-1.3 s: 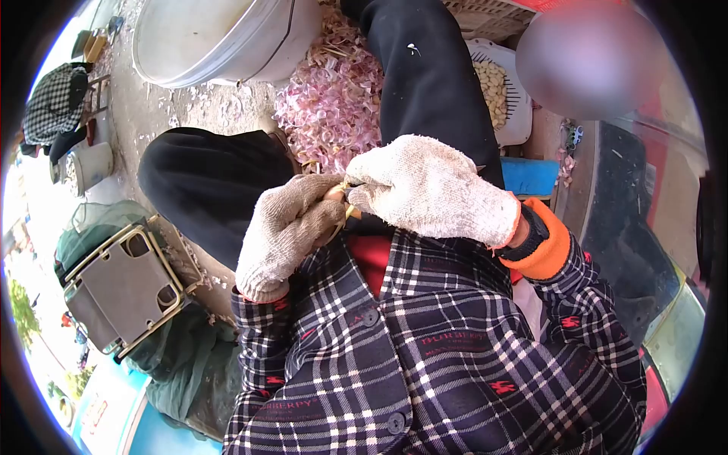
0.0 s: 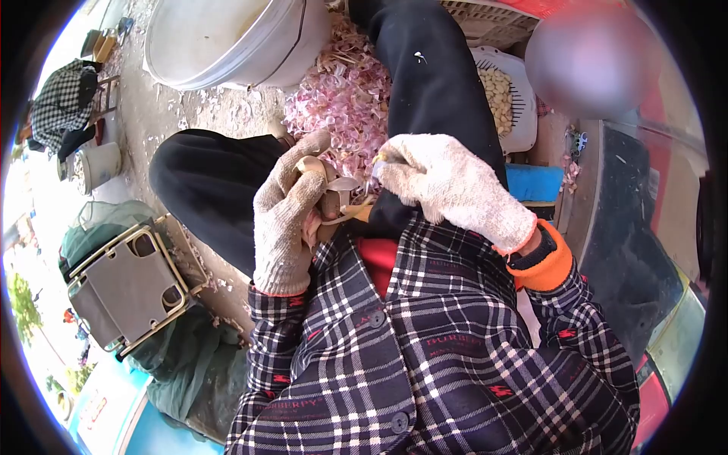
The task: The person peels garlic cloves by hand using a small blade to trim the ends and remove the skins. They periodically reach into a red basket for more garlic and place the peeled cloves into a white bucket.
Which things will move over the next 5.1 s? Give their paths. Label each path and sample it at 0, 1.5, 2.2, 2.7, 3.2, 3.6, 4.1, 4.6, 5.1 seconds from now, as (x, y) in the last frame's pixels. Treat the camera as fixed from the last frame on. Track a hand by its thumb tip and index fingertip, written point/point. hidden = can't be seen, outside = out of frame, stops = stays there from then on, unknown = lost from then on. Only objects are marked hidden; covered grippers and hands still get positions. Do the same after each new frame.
small metal peeling blade: (379, 168) (370, 168) (353, 135) (353, 142) (374, 127) (347, 140) (350, 125) (352, 110) (338, 153)
bunch of garlic cloves with stalk: (317, 213) (312, 206) (320, 189) (329, 196) (301, 215) (304, 215) (307, 217) (309, 220) (318, 223)
left hand: (315, 161)/(324, 142) (298, 160)/(296, 141) (321, 173)/(303, 144) (322, 162)/(335, 157) (275, 157)/(316, 142) (275, 156)/(324, 154) (294, 165)/(309, 169) (297, 167)/(318, 139) (291, 157)/(334, 167)
right hand: (379, 172)/(382, 175) (366, 171)/(374, 193) (335, 157)/(334, 164) (338, 171)/(343, 167) (353, 155)/(363, 159) (351, 172)/(360, 149) (334, 189)/(332, 175) (342, 118)/(349, 109) (334, 175)/(338, 167)

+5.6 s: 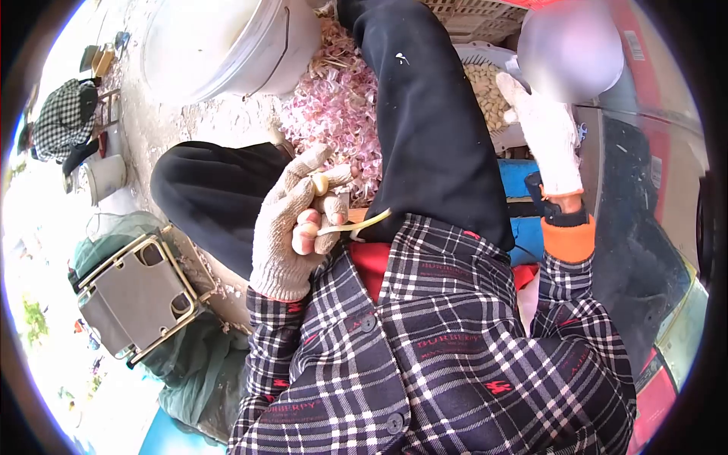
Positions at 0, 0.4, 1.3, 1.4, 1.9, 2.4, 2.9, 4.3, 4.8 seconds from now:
small metal peeling blade: (336, 157) (347, 155) (348, 151) (352, 142) (331, 190) (336, 189) (339, 184) (341, 151) (337, 150)
left hand: (304, 178)/(324, 151) (303, 183)/(313, 159) (301, 183)/(328, 175) (296, 178)/(323, 165) (302, 180)/(322, 181) (320, 185)/(329, 185) (297, 172)/(317, 169) (310, 178)/(324, 168) (296, 181)/(317, 183)
right hand: (501, 77)/(513, 64) (339, 178)/(346, 164) (342, 168)/(345, 143) (351, 164)/(353, 136) (341, 203)/(339, 184) (345, 197)/(346, 189) (338, 185)/(347, 179) (319, 165)/(330, 179) (317, 171)/(323, 178)

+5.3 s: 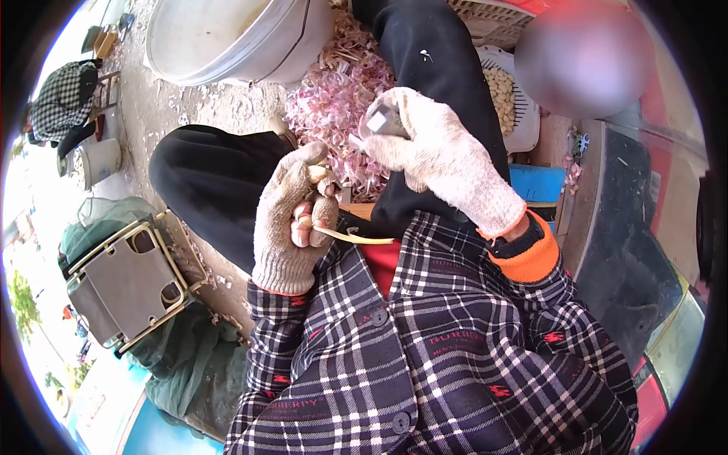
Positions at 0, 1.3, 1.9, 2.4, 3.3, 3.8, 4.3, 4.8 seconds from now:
small metal peeling blade: (384, 122) (345, 167) (383, 122) (357, 137) (408, 115) (348, 139) stops
bunch of garlic cloves with stalk: (305, 221) (317, 222) (312, 225) (313, 220) (331, 162) (329, 160) (299, 188) (318, 167)
left hand: (294, 167)/(318, 150) (311, 166)/(330, 175) (318, 169)/(326, 146) (308, 157)/(310, 131) (311, 166)/(324, 140) (325, 161)/(314, 130) (276, 161)/(318, 140) (319, 169)/(316, 140)
right hand: (376, 138)/(381, 135) (349, 182)/(355, 169) (372, 149)/(376, 135) (346, 162)/(341, 160) (393, 138)/(389, 149) (332, 164)/(336, 166) (339, 153)/(332, 160) (334, 163)/(327, 172)

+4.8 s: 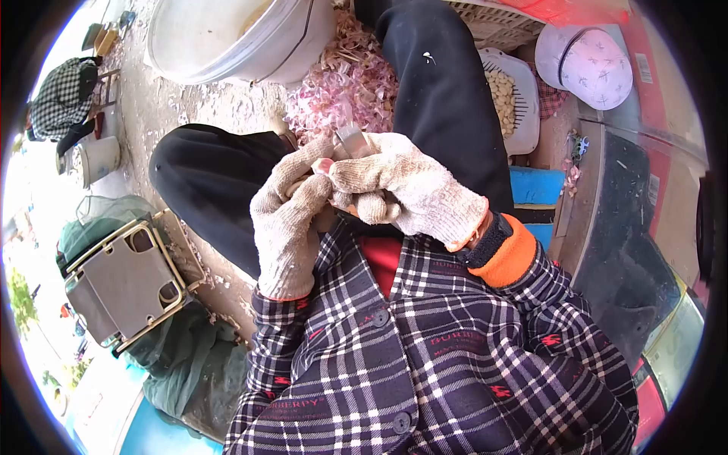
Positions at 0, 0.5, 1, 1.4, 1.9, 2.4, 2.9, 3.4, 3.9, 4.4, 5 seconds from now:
small metal peeling blade: (351, 141) (340, 157) (351, 179) (350, 187) (389, 155) (346, 151) (354, 156) (367, 156) (354, 180) (390, 161) (349, 142)
bunch of garlic cloves with stalk: (322, 168) (316, 166) (338, 184) (333, 209) (304, 176) (304, 178) (324, 176) (319, 203) (312, 206) (295, 203) (323, 199)
left hand: (323, 171)/(319, 141) (323, 177)/(302, 144) (341, 190)/(340, 160) (332, 194)/(341, 172) (280, 175)/(291, 140) (310, 184)/(300, 139) (325, 173)/(325, 156) (310, 169)/(332, 155) (297, 177)/(330, 172) (269, 163)/(306, 156) (314, 153)/(329, 150)
right hand: (338, 165)/(331, 174) (341, 178)/(350, 151) (362, 200)/(358, 176) (352, 194)/(361, 209) (380, 164)/(377, 184) (325, 173)/(332, 173) (340, 175)/(344, 156) (331, 172)/(350, 179) (325, 186)/(333, 171) (339, 181)/(350, 182) (335, 173)/(339, 169)

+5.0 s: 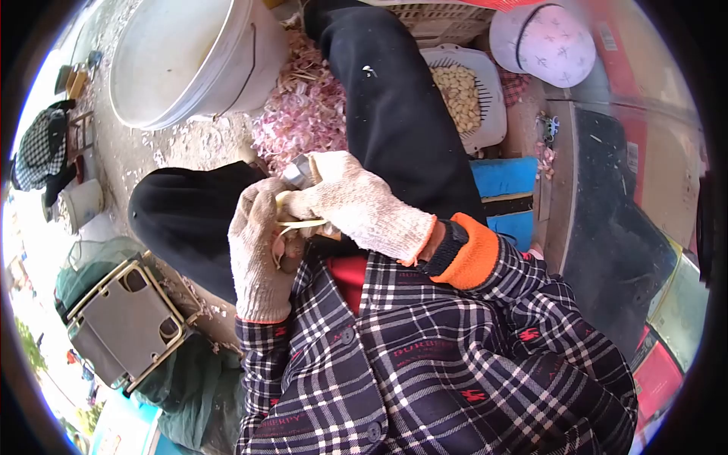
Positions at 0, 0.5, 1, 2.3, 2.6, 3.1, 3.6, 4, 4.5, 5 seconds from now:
small metal peeling blade: (299, 172) (503, 70) (305, 195) (314, 157) (325, 141) (556, 125) (326, 152) (297, 183) (297, 211) (290, 222)
bunch of garlic cloves with stalk: (282, 231) (281, 193) (279, 201) (261, 216) (289, 214) (296, 207) (269, 222) (269, 216) (267, 222) (273, 225)
left hand: (266, 190)/(282, 182) (255, 201)/(275, 165) (254, 204)/(273, 178) (248, 208)/(264, 187) (254, 205)/(273, 189) (273, 205)/(288, 181) (265, 210)/(262, 184) (249, 206)/(277, 194) (243, 209)/(273, 198) (260, 211)/(281, 201)
right hand: (289, 204)/(294, 199) (480, 74)/(483, 70) (295, 211)/(282, 182) (288, 178)/(285, 188) (300, 162)/(298, 172) (540, 124)/(539, 115) (301, 174)/(304, 185) (280, 206)/(288, 212) (298, 232)/(301, 198) (292, 239)/(298, 213)

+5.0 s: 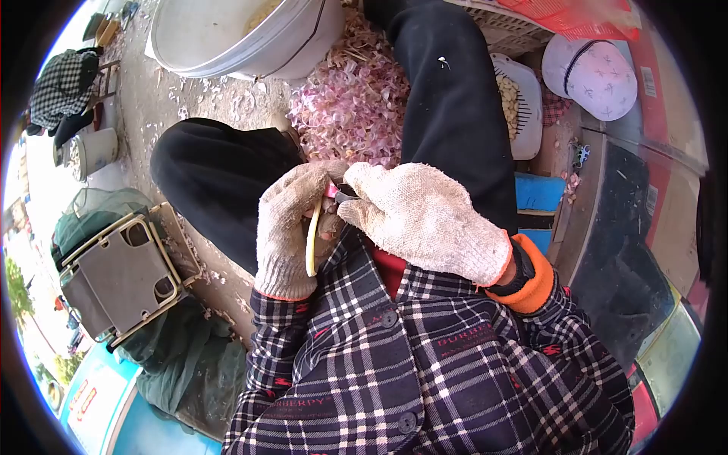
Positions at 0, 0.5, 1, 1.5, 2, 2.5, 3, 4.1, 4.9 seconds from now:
small metal peeling blade: (345, 195) (351, 192) (355, 194) (350, 194) (354, 191) (354, 191) (354, 187) (357, 148) (475, 148)
bunch of garlic cloves with stalk: (325, 195) (335, 194) (335, 194) (328, 195) (320, 192) (332, 202) (339, 189) (335, 205) (339, 178)
left hand: (316, 176)/(338, 171) (324, 171)/(340, 165) (314, 175)/(340, 169) (305, 184)/(334, 172) (303, 173)/(324, 163) (329, 181)/(333, 173) (328, 172)/(345, 163) (331, 163)/(338, 161) (348, 185)/(346, 144)
right hand: (345, 213)/(354, 187) (347, 204)/(358, 206) (341, 198)/(358, 227) (338, 202)/(359, 220) (357, 194)/(374, 185) (353, 204)/(367, 188) (353, 194)/(357, 197) (343, 176)/(351, 177) (467, 168)/(455, 129)

